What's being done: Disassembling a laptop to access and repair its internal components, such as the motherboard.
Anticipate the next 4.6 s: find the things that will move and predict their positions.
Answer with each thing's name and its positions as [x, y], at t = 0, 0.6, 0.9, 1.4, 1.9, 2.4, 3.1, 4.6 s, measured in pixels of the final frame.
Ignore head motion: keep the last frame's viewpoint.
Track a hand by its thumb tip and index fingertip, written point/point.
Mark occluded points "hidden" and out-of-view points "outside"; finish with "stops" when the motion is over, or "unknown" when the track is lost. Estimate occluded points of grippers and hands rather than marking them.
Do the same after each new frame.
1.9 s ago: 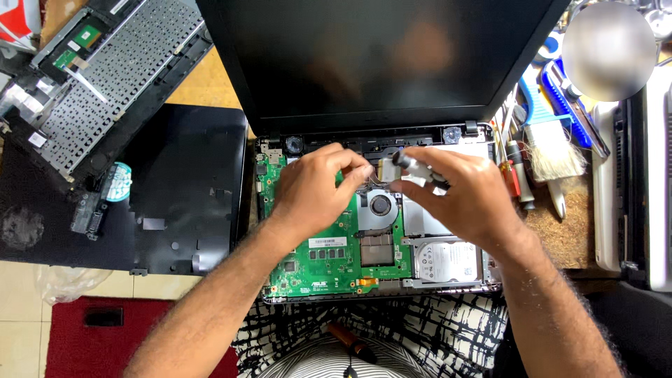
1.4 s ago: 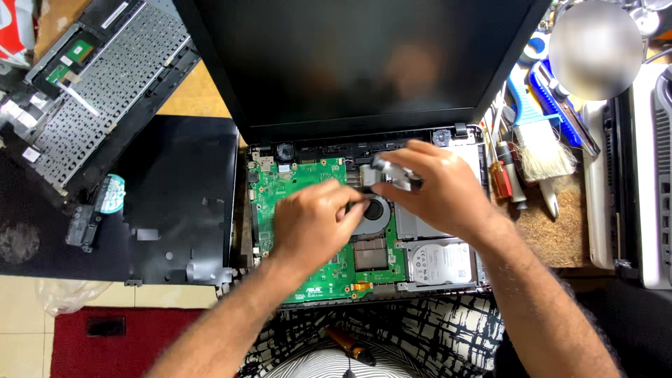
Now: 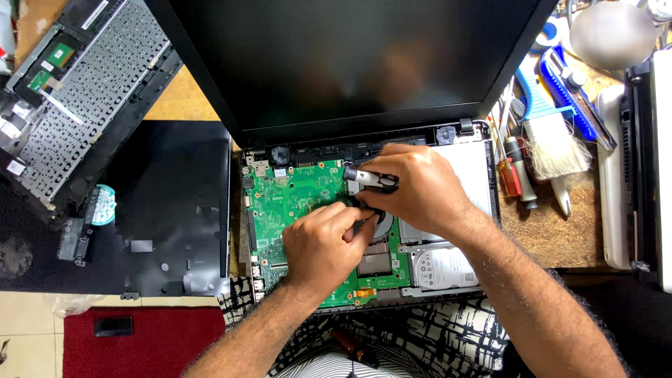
silver and black precision screwdriver: [372, 180] [369, 187] [396, 172] [403, 184] [489, 190] [463, 206] [464, 185] [479, 188]
left hand: [374, 220]/[366, 220] [364, 213]/[361, 216] [341, 201]/[351, 200] [340, 201]/[353, 189] [188, 216]/[192, 211] [249, 217]/[247, 206] [290, 155]/[306, 167] [316, 158]/[312, 167]
right hand: [363, 194]/[358, 171] [367, 192]/[361, 179] [385, 176]/[373, 164] [389, 188]/[383, 165] [501, 179]/[536, 158] [468, 207]/[515, 173] [469, 184]/[510, 164] [486, 186]/[535, 163]

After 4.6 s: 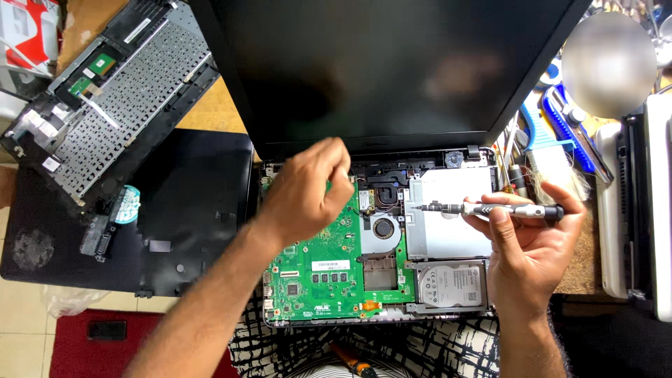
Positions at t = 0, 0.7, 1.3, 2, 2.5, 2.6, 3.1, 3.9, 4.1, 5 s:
silver and black precision screwdriver: [491, 210] [480, 158] [409, 163] [283, 153] [281, 158] [279, 158] [268, 168] hidden hidden [277, 162]
left hand: [342, 173]/[337, 181] [370, 168]/[361, 170] [331, 189]/[330, 187] [290, 192]/[280, 187] [248, 184]/[276, 161] [246, 183]/[275, 163] [247, 180]/[277, 163] [249, 184]/[274, 158] [246, 181]/[277, 156] [228, 180]/[238, 161]
right hand: [499, 209]/[545, 190] [467, 162]/[516, 138] [395, 166]/[446, 123] [271, 167]/[282, 131] [272, 170]/[274, 153] [271, 170]/[272, 156] [252, 183]/[264, 162] [246, 173]/[255, 154] [241, 172]/[261, 156] [260, 177]/[256, 153]

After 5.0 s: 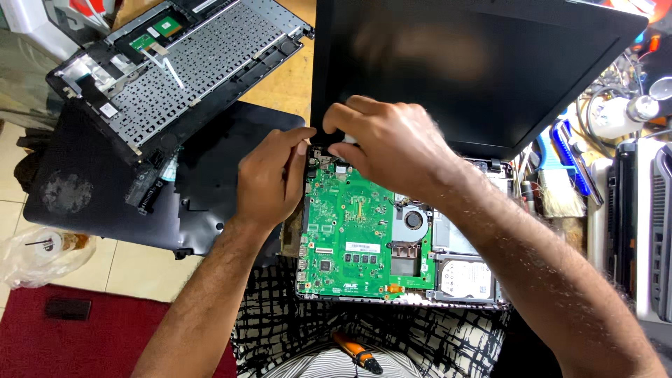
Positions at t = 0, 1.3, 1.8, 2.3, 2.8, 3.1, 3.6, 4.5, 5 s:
silver and black precision screwdriver: [349, 139] [448, 150] [468, 145] [452, 147] [467, 143] [513, 161] [627, 222] [606, 232] [580, 218]
left hand: [303, 148]/[312, 132] [342, 148]/[337, 136] [364, 162]/[363, 149] [346, 149]/[338, 137] [366, 161]/[365, 151] [420, 161]/[416, 151] [470, 217]/[480, 228] [461, 241]/[509, 231] [448, 194]/[457, 181]
right hand: [331, 150]/[332, 128] [436, 146]/[437, 143] [457, 142]/[458, 138] [435, 141]/[446, 143] [452, 135]/[460, 140] [492, 154]/[501, 156] [636, 216]/[643, 219] [619, 230]/[627, 230] [596, 229]/[595, 216]

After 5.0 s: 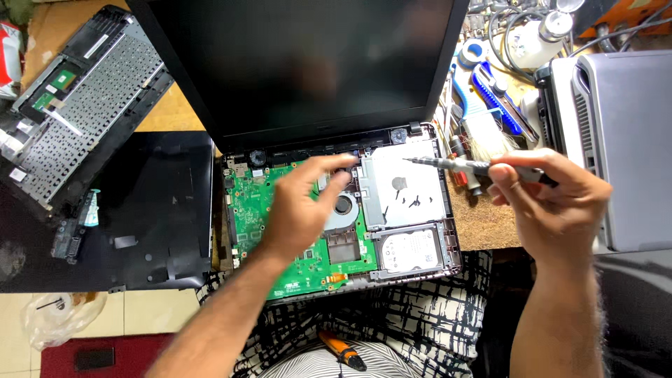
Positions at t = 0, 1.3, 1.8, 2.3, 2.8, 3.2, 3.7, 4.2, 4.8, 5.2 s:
silver and black precision screwdriver: [483, 168] [344, 133] [442, 127] [452, 145] [354, 137] [393, 142] [451, 164] [474, 177] [473, 180] [492, 182]
left hand: [347, 176]/[354, 160] [295, 157]/[296, 142] [364, 165]/[363, 161] [398, 199]/[397, 193] [281, 158]/[284, 151] [334, 156]/[337, 149] [385, 173]/[385, 168] [415, 196]/[419, 188] [425, 173]/[421, 171] [419, 190]/[414, 193]
right hand: [498, 176]/[499, 162] [334, 133]/[331, 125] [432, 124]/[442, 116] [430, 140]/[437, 136] [345, 136]/[342, 131] [386, 140]/[383, 132] [466, 151]/[467, 159] [493, 168]/[493, 171] [486, 172]/[486, 176] [508, 183]/[510, 187]

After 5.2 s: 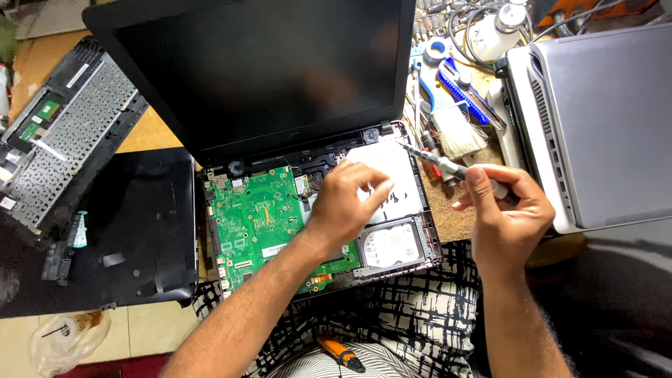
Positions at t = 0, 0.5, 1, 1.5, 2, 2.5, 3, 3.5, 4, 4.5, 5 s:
silver and black precision screwdriver: [457, 170] [457, 163] [357, 141] [317, 129] [318, 131] [351, 128] [429, 138] [378, 143] [311, 138] [327, 135] [371, 148]
left hand: [392, 184]/[389, 188] [376, 179]/[379, 171] [245, 154]/[253, 151] [263, 157]/[269, 149] [265, 152]/[270, 143] [294, 159]/[299, 157] [372, 192]/[373, 197] [277, 146]/[279, 143] [237, 137]/[243, 137] [263, 155]/[267, 139] [306, 167]/[311, 165]
right hand: [471, 169]/[475, 173] [471, 162]/[476, 160] [348, 140]/[346, 134] [307, 130]/[310, 127] [305, 132]/[307, 130] [346, 126]/[356, 121] [434, 134]/[447, 125] [365, 145]/[368, 141] [303, 137]/[300, 136] [320, 133]/[318, 128] [373, 143]/[379, 141]

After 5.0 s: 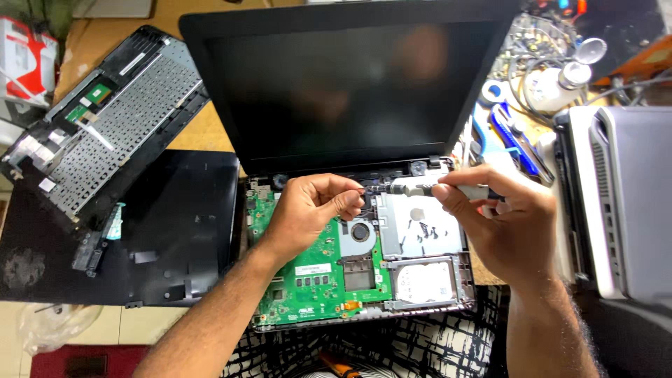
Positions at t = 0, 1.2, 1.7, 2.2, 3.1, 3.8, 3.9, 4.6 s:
silver and black precision screwdriver: [436, 190] [526, 268] [499, 274] [465, 279] [449, 268] [392, 249] [425, 213] [457, 153]
long black and green battery pack: [91, 246] [91, 246] [85, 255] [109, 250] [230, 253] [350, 244] [384, 203] [416, 141]
left hand: [359, 195]/[362, 193] [198, 225]/[192, 215] [111, 250]/[73, 250] [118, 256]/[93, 261] [197, 305]/[180, 292] [285, 251]/[290, 230] [266, 223]/[275, 204] [279, 229]/[285, 197]
right hand: [440, 186]/[445, 184] [565, 278]/[544, 263] [548, 269]/[523, 263] [505, 275]/[486, 264] [437, 262]/[421, 273] [377, 265]/[368, 232] [400, 231]/[401, 197] [416, 150]/[429, 130]

